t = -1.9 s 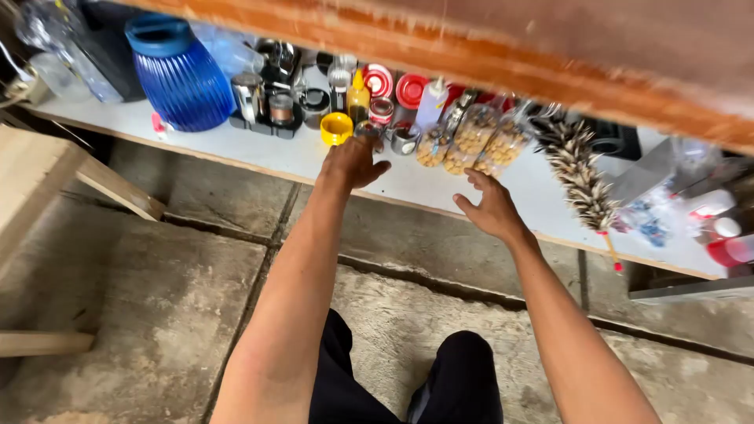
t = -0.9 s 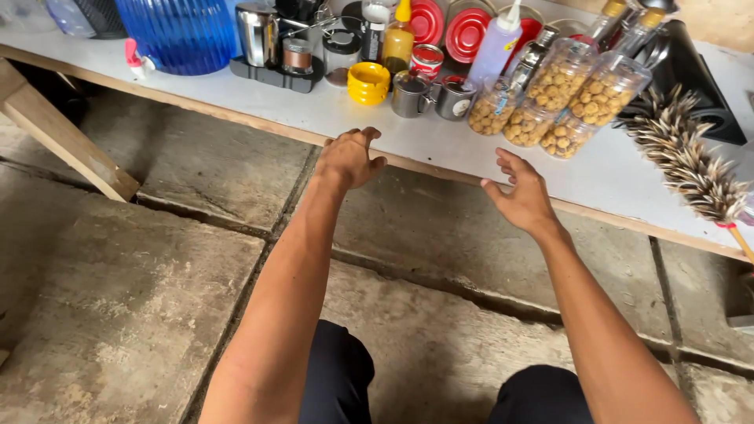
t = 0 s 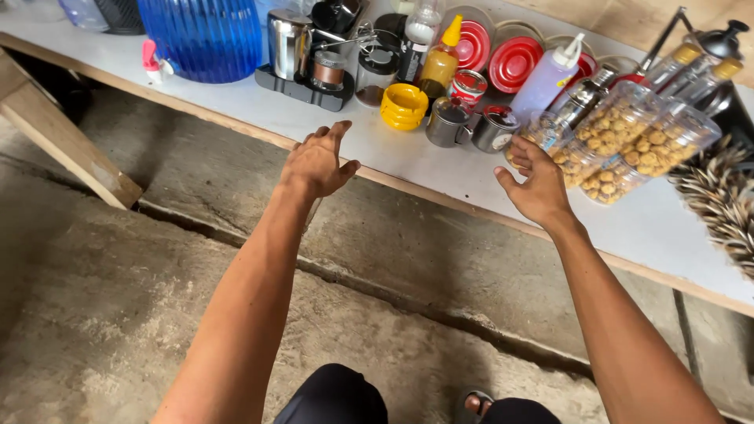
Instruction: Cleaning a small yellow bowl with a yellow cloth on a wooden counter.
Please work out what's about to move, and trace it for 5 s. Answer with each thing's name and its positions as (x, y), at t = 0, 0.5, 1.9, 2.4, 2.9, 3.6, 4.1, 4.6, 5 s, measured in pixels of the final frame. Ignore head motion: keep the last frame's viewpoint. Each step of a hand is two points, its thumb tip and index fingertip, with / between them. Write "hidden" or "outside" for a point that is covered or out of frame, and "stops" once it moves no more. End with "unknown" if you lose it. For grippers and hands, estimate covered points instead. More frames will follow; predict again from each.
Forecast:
small yellow bowl: (405, 101) (405, 101) (405, 101) (385, 88) (383, 89) (383, 88) (380, 87) (368, 101) (357, 117)
left hand: (355, 165)/(348, 126) (384, 135)/(375, 104) (365, 110)/(359, 74) (383, 101)/(374, 77) (380, 91)/(377, 84) (378, 105)/(379, 99) (378, 101)/(375, 99) (364, 120)/(360, 116) (353, 136)/(350, 132)
right hand: (498, 171)/(515, 138) (492, 124)/(498, 91) (409, 115)/(415, 77) (395, 114)/(401, 77) (386, 112)/(391, 99) (391, 112)/(389, 103) (391, 116)/(389, 106) (376, 130)/(377, 122) (367, 147)/(367, 138)

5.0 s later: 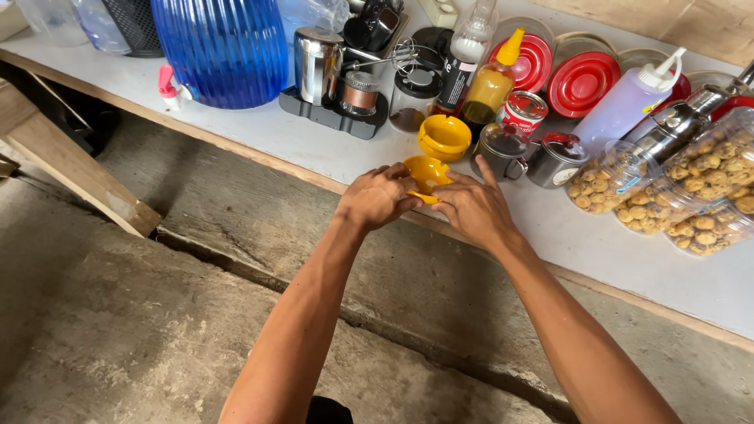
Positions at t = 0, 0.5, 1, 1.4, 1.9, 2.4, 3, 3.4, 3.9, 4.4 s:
small yellow bowl: (426, 178) (417, 203) (356, 241) (288, 276) (69, 334) hidden hidden hidden hidden hidden
left hand: (422, 201)/(416, 194) (412, 237)/(407, 223) (361, 286)/(350, 270) (299, 331)/(283, 314) (73, 423)/(46, 404) unknown
right hand: (433, 208)/(432, 197) (427, 233)/(422, 223) (382, 266)/(369, 256) (327, 300)/(311, 294) (133, 374)/(104, 364) unknown

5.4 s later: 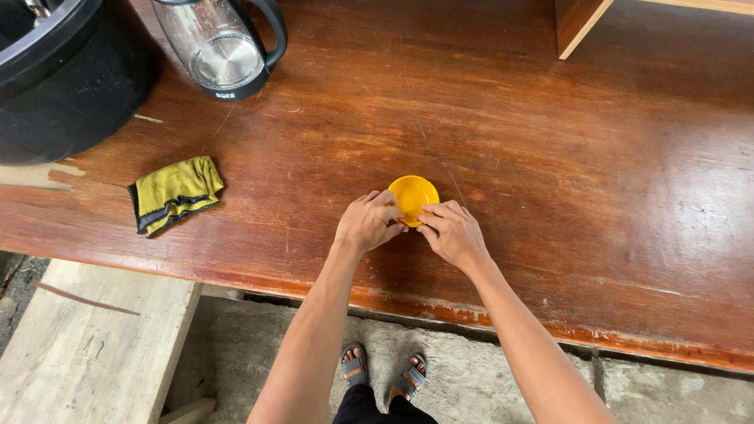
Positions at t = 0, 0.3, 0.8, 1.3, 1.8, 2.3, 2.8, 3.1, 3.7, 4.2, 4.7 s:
small yellow bowl: (412, 200) (414, 203) (408, 215) stops
yellow cloth with black trim: (177, 193) (177, 193) (177, 193) (177, 193) (177, 193) (177, 193) (150, 192) (150, 196) (138, 185) (141, 178) (137, 145)
left hand: (404, 226)/(401, 219) (405, 220)/(406, 205) (382, 203)/(383, 174) (287, 206)/(279, 171) (132, 199)/(119, 170) (81, 194)/(79, 171) (115, 191)/(98, 162) (109, 188)/(102, 175) (108, 161)/(109, 162) (132, 188)/(123, 160) (111, 154)/(112, 126)
right hand: (421, 228)/(419, 221) (425, 233)/(422, 222) (451, 222)/(448, 191) (387, 194)/(377, 160) (226, 187)/(209, 155) (135, 185)/(129, 158) (133, 183)/(146, 161) (142, 182)/(150, 164) (125, 162)/(119, 161) (127, 180)/(90, 146) (132, 151)/(116, 123)

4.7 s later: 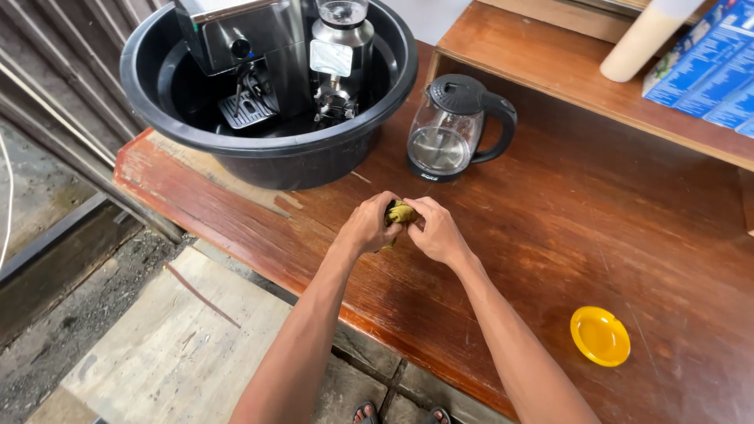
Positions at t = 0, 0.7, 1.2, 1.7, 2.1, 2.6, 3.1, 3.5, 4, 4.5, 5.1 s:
small yellow bowl: (600, 336) (600, 336) (600, 336) (600, 336) (600, 336) (630, 328) (648, 302) (653, 301) (657, 300) (655, 301) (654, 308)
yellow cloth with black trim: (401, 216) (582, 264) (700, 300) (659, 309) (633, 317) (647, 302) (665, 274) (675, 274) (678, 273) (689, 274) (688, 286)
left hand: (399, 226)/(401, 203) (580, 276)/(591, 255) (703, 314)/(711, 291) (674, 324)/(669, 301) (638, 335)/(640, 303) (653, 314)/(658, 285) (681, 280)/(674, 258) (680, 283)/(687, 258) (690, 279)/(690, 258) (712, 276)/(713, 258) (719, 293)/(715, 277)
right hand: (414, 227)/(405, 201) (600, 284)/(598, 255) (725, 321)/(722, 292) (686, 326)/(679, 299) (639, 334)/(638, 324) (675, 314)/(660, 304) (697, 284)/(670, 267) (703, 285)/(673, 264) (713, 287)/(678, 264) (706, 286)/(667, 264) (705, 293)/(672, 275)

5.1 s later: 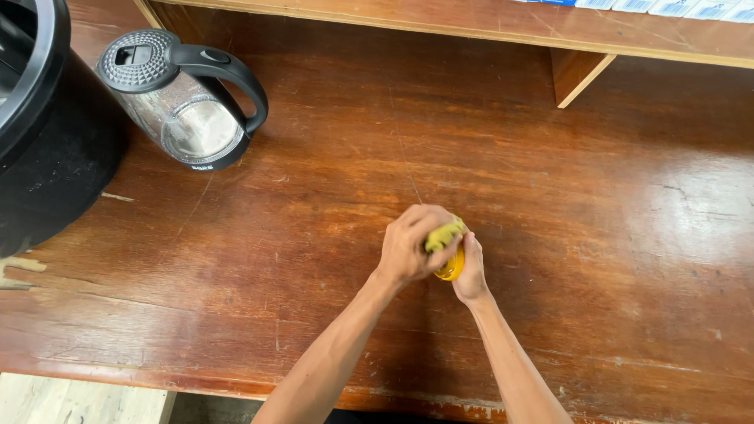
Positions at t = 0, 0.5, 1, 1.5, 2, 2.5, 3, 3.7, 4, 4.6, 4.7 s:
small yellow bowl: (448, 253) (449, 241) (447, 239) (453, 235) (452, 241) (454, 243) (458, 242) (452, 243) (449, 246) (441, 254) (439, 253)
yellow cloth with black trim: (443, 237) (431, 224) (440, 238) (449, 247) (441, 234) (441, 232) (441, 246) (429, 229) (457, 249) (428, 224) (425, 221)
left hand: (459, 241)/(453, 224) (436, 232)/(427, 212) (445, 239)/(443, 222) (458, 255)/(461, 232) (445, 241)/(444, 216) (443, 237)/(437, 220) (440, 252)/(443, 232) (435, 227)/(430, 209) (470, 254)/(468, 233) (436, 220)/(437, 208) (431, 213)/(432, 202)
right hand: (472, 232)/(446, 219) (476, 228)/(453, 208) (474, 224)/(448, 205) (479, 222)/(451, 201) (476, 225)/(448, 210) (479, 231)/(453, 213) (486, 228)/(461, 209) (475, 226)/(451, 210) (460, 231)/(437, 207) (456, 238)/(440, 219) (453, 240)/(438, 217)

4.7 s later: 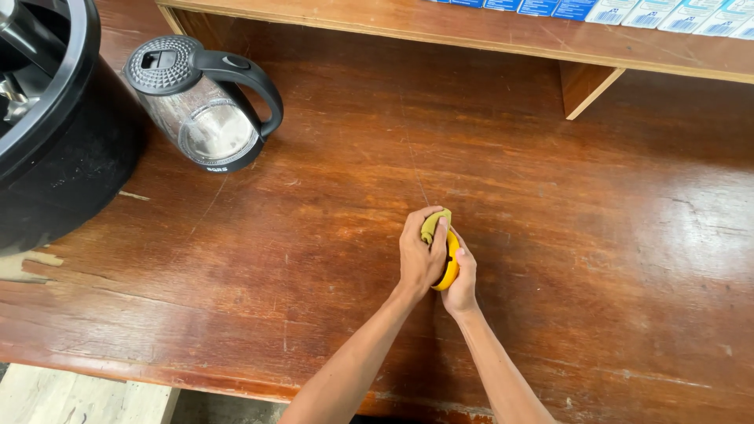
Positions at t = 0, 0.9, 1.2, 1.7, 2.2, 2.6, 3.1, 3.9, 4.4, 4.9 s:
small yellow bowl: (447, 259) (454, 245) (456, 241) (463, 240) (462, 246) (461, 249) (460, 254) (463, 243) (467, 248) (460, 247)
yellow cloth with black trim: (434, 226) (454, 239) (444, 216) (460, 211) (462, 223) (460, 227) (459, 231) (454, 216) (462, 218) (447, 219)
left hand: (440, 219)/(441, 208) (470, 238)/(468, 222) (453, 213)/(447, 195) (477, 211)/(463, 189) (481, 225)/(474, 204) (473, 221)/(471, 207) (476, 226)/(474, 213) (468, 210)/(467, 198) (475, 216)/(471, 200) (455, 214)/(452, 200)
right hand: (460, 246)/(446, 223) (465, 241)/(445, 228) (471, 225)/(455, 204) (481, 226)/(457, 212) (476, 221)/(455, 209) (486, 218)/(460, 204) (473, 232)/(456, 221) (478, 226)/(460, 204) (480, 223)/(456, 207) (475, 230)/(458, 207)

